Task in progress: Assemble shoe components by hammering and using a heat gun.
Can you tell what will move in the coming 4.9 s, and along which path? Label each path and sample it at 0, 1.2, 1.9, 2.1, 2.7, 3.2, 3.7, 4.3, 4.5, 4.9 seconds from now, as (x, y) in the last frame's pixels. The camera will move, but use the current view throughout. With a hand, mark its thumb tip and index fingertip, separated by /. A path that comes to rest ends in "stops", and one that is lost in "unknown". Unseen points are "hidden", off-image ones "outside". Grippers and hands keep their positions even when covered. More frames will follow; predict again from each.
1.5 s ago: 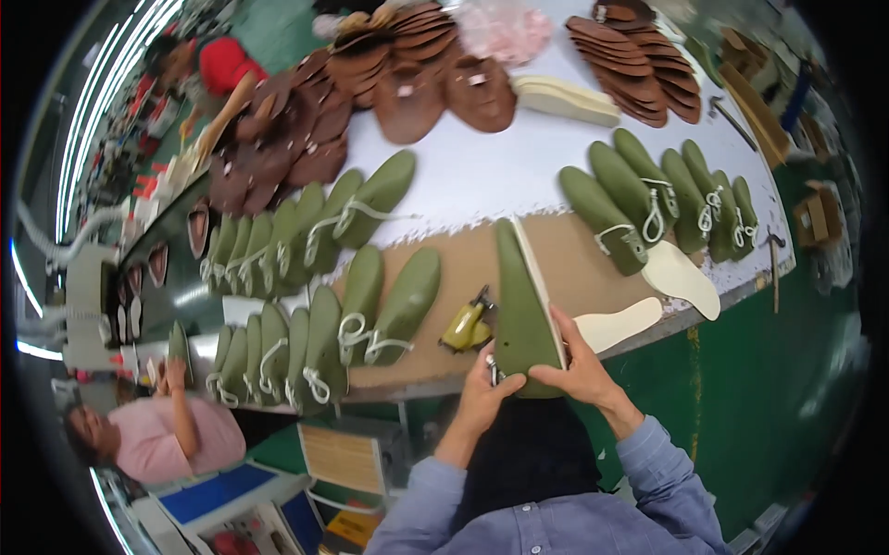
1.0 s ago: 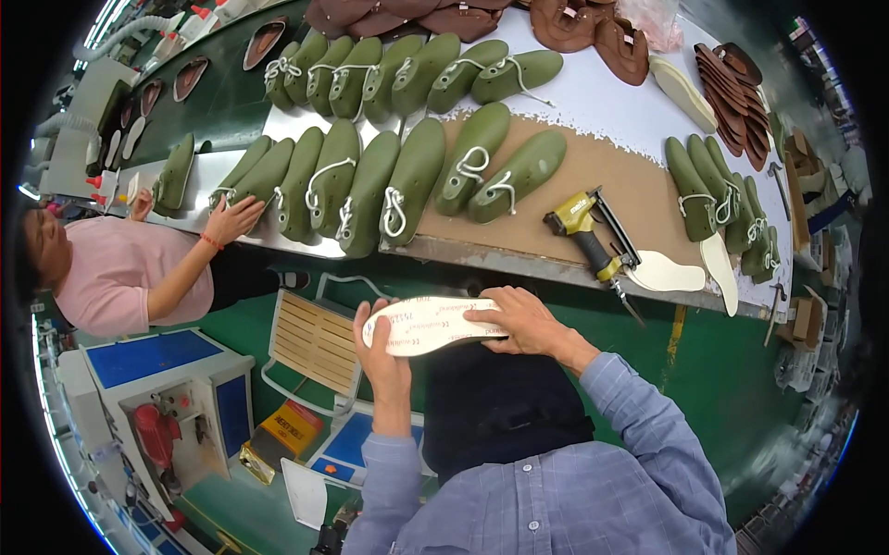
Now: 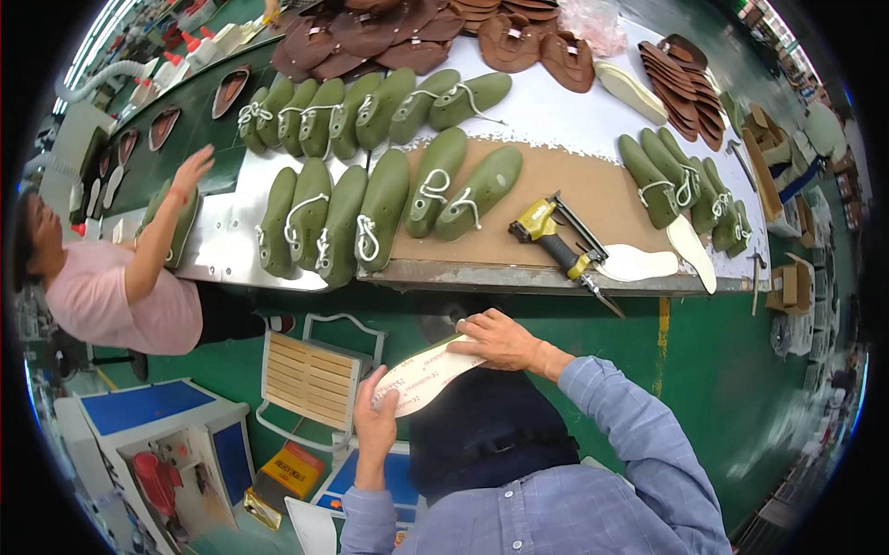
yellow and black staple gun: (556, 236) (548, 229) (554, 328) (541, 353) (493, 367) (425, 409) (426, 411) (527, 244) (546, 244) (546, 244)
green shoe last: (428, 347) hidden hidden hidden hidden hidden hidden (463, 312) (475, 206) (517, 143)
white insole: (428, 373) (424, 359) (425, 362) (425, 360) (429, 363) (432, 356) (430, 355) (445, 340) hidden hidden
left hand: (393, 393)/(383, 370) (463, 358)/(445, 322) (459, 359)/(441, 324) (460, 358)/(443, 323) (465, 360)/(450, 320) (414, 405)/(388, 373) (418, 402)/(383, 370) (471, 344)/(440, 290) (486, 220)/(429, 190) (514, 190)/(499, 172)
right hand: (476, 358)/(449, 347) (543, 266)/(551, 231) (562, 351)/(547, 339) (554, 384)/(534, 354) (503, 397)/(507, 362) (454, 433)/(454, 391) (462, 431)/(455, 390) (558, 274)/(564, 246) (642, 238)/(657, 222) (680, 260)/(694, 244)

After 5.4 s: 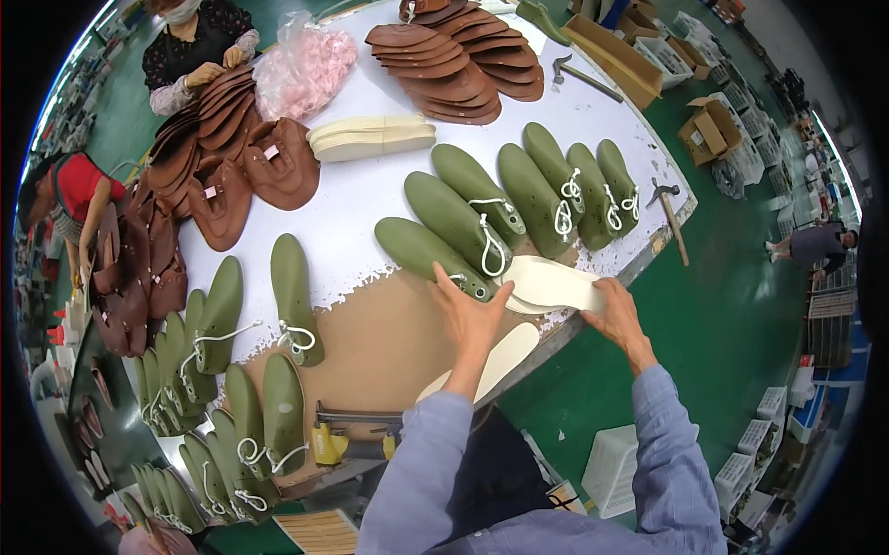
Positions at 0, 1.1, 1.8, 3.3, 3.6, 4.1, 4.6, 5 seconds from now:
yellow and black staple gun: (354, 436) (354, 436) (354, 436) (389, 498) (392, 550) (387, 545) stops
green shoe last: (431, 258) (336, 457) (304, 518) hidden (363, 497) hidden hidden hidden
white insole: (553, 286) (333, 411) (321, 532) (351, 533) (353, 533) (355, 533) stops
left hand: (504, 285)/(434, 266) (350, 506)/(313, 468) (305, 533)/(282, 520) (381, 518)/(349, 507) stops
right hand: (584, 315)/(593, 282) (371, 484)/(362, 434) (372, 511)/(335, 518) (416, 508)/(404, 487) outside/(405, 514) stops

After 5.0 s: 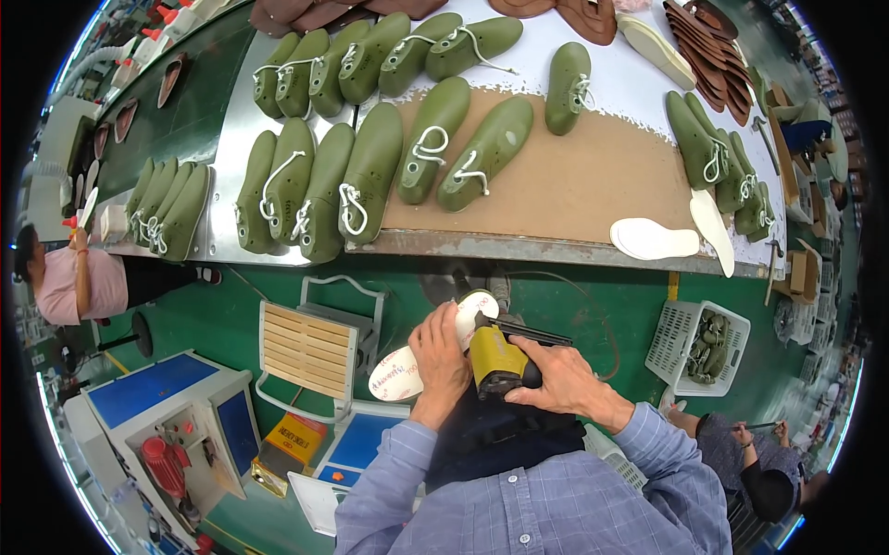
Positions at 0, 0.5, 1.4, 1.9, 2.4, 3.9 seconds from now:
yellow and black staple gun: (500, 358) (499, 362) (447, 382) (438, 383) (427, 390) (559, 211)
green shoe last: hidden hidden (430, 318) (425, 322) (423, 319) (615, 102)
left hand: (471, 339)/(452, 304) (472, 337)/(448, 306) (389, 349)/(375, 340) (395, 342)/(375, 336) (392, 342)/(377, 332) (593, 228)/(571, 194)
right hand: (504, 400)/(517, 339) (504, 401)/(521, 348) (464, 415)/(471, 360) (457, 418)/(465, 358) (443, 424)/(449, 364) (603, 146)/(618, 127)

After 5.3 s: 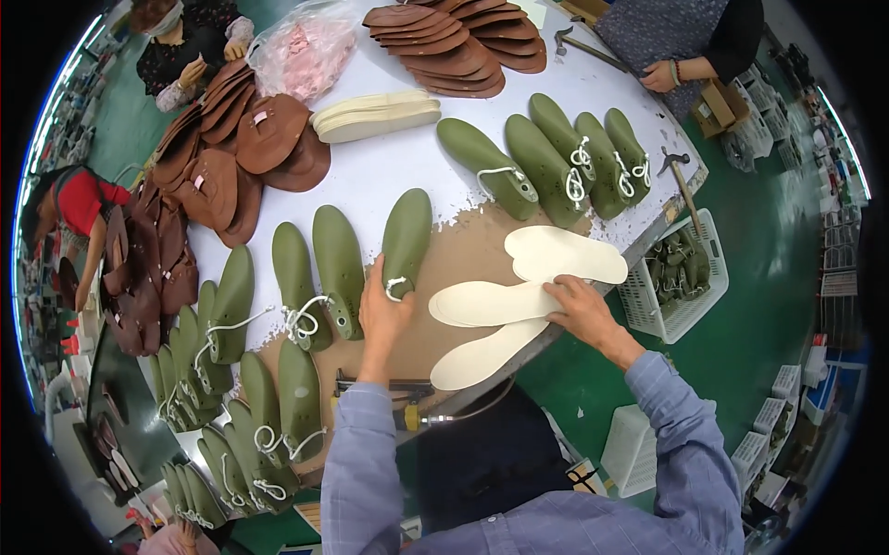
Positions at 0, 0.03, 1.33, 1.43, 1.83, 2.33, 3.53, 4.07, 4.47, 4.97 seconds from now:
yellow and black staple gun: (400, 407) (400, 407) (400, 407) (400, 407) (400, 407) (400, 407) (420, 462) (425, 527) (404, 532) (393, 550)
green shoe last: (406, 243) (404, 242) (291, 517) (296, 512) (393, 514) hidden hidden (388, 475) (394, 479) (402, 484)
white insole: (495, 302) (496, 302) (319, 539) (321, 532) (364, 520) (368, 509) (371, 526) (371, 526) (372, 524) (374, 516)
left hand: (406, 296)/(378, 257) (406, 295)/(378, 257) outside/(282, 524) outside/(280, 525) (351, 527)/(342, 519) (369, 506)/(335, 496) (400, 500)/(366, 490) (399, 501)/(367, 490) (399, 498)/(367, 489) (393, 524)/(355, 522)
right hand: (553, 320)/(547, 286) (552, 320)/(547, 287) (377, 511)/(330, 504) (381, 502)/(335, 494) (395, 489)/(362, 487) (393, 476)/(355, 482) (434, 475)/(429, 457) (445, 541)/(436, 494) (433, 541)/(418, 501) (426, 550)/(412, 519)

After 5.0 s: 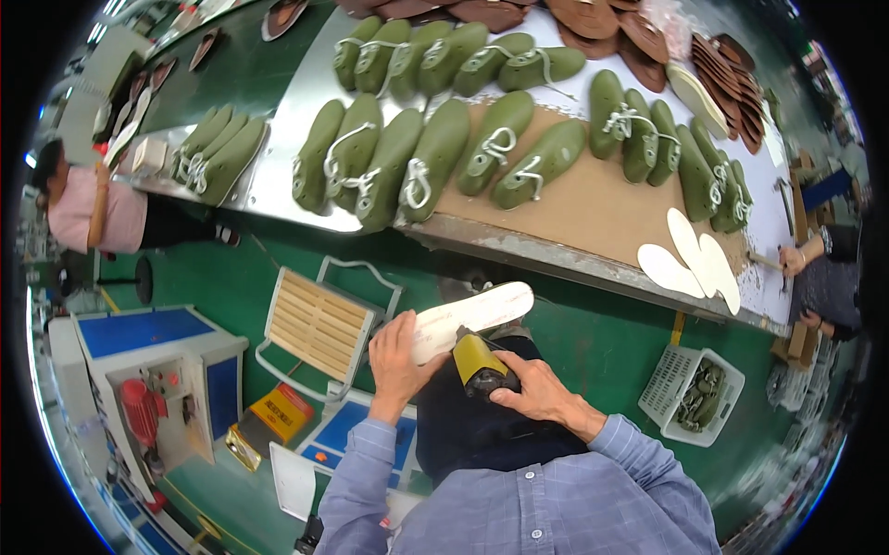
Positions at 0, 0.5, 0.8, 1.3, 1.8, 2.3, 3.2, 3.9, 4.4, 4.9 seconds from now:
yellow and black staple gun: (481, 364) (445, 376) (445, 375) (588, 223) (575, 213) stops
green shoe last: (502, 317) (490, 332) (487, 333) (592, 302) (690, 265) (670, 205) (648, 190) stops
green shoe last: (664, 142) (664, 142) (664, 142) (664, 142) (664, 142) (664, 142) (635, 114) (667, 247) (641, 267) (558, 287)
white insole: (720, 271) (720, 271) (720, 271) (720, 271) (720, 271) (720, 271) (720, 271) (710, 278) (746, 282) (548, 256)
left hand: (443, 351)/(417, 313) (412, 335)/(410, 321) (410, 335)/(411, 321) (371, 328)/(374, 318) (621, 225)/(604, 198) (651, 254)/(659, 218) (615, 230)/(615, 192) (633, 200)/(647, 217) (599, 238)/(610, 229) (539, 303)/(515, 245)
right hand: (490, 397)/(494, 353) (465, 405)/(464, 358) (470, 406)/(470, 360) (575, 252)/(592, 222) (702, 315)/(671, 284) (690, 218)/(686, 210) (626, 129)/(632, 135) (702, 306)/(717, 288) (731, 295)/(731, 298) (558, 361)/(555, 289)

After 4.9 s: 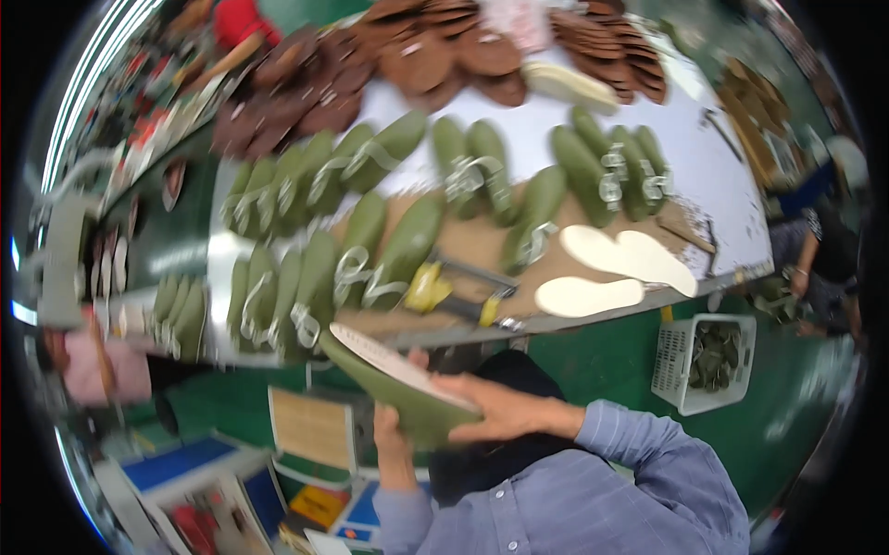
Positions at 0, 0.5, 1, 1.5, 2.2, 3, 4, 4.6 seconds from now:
yellow and black staple gun: (451, 294) (451, 294) (451, 294) (453, 293) (450, 431) (379, 466) (447, 300) (471, 290)
green shoe last: (406, 395) (367, 431) (401, 382) hidden hidden (377, 405) hidden (599, 321)
white insole: (400, 366) (367, 405) (376, 418) (384, 417) (385, 419) (391, 416) (392, 417) hidden
left hand: (392, 413)/(390, 352) (335, 416)/(327, 404) (424, 413)/(393, 380) (427, 410)/(400, 382) (427, 411)/(402, 383) (388, 447)/(362, 426) (430, 411)/(410, 367) (572, 397)/(606, 377)
right hand: (452, 441)/(433, 381) (429, 401)/(397, 376) (427, 385)/(408, 365) (477, 324)/(459, 291) (468, 459)/(469, 407) (415, 481)/(414, 444) (463, 313)/(469, 280) (621, 358)/(580, 337)

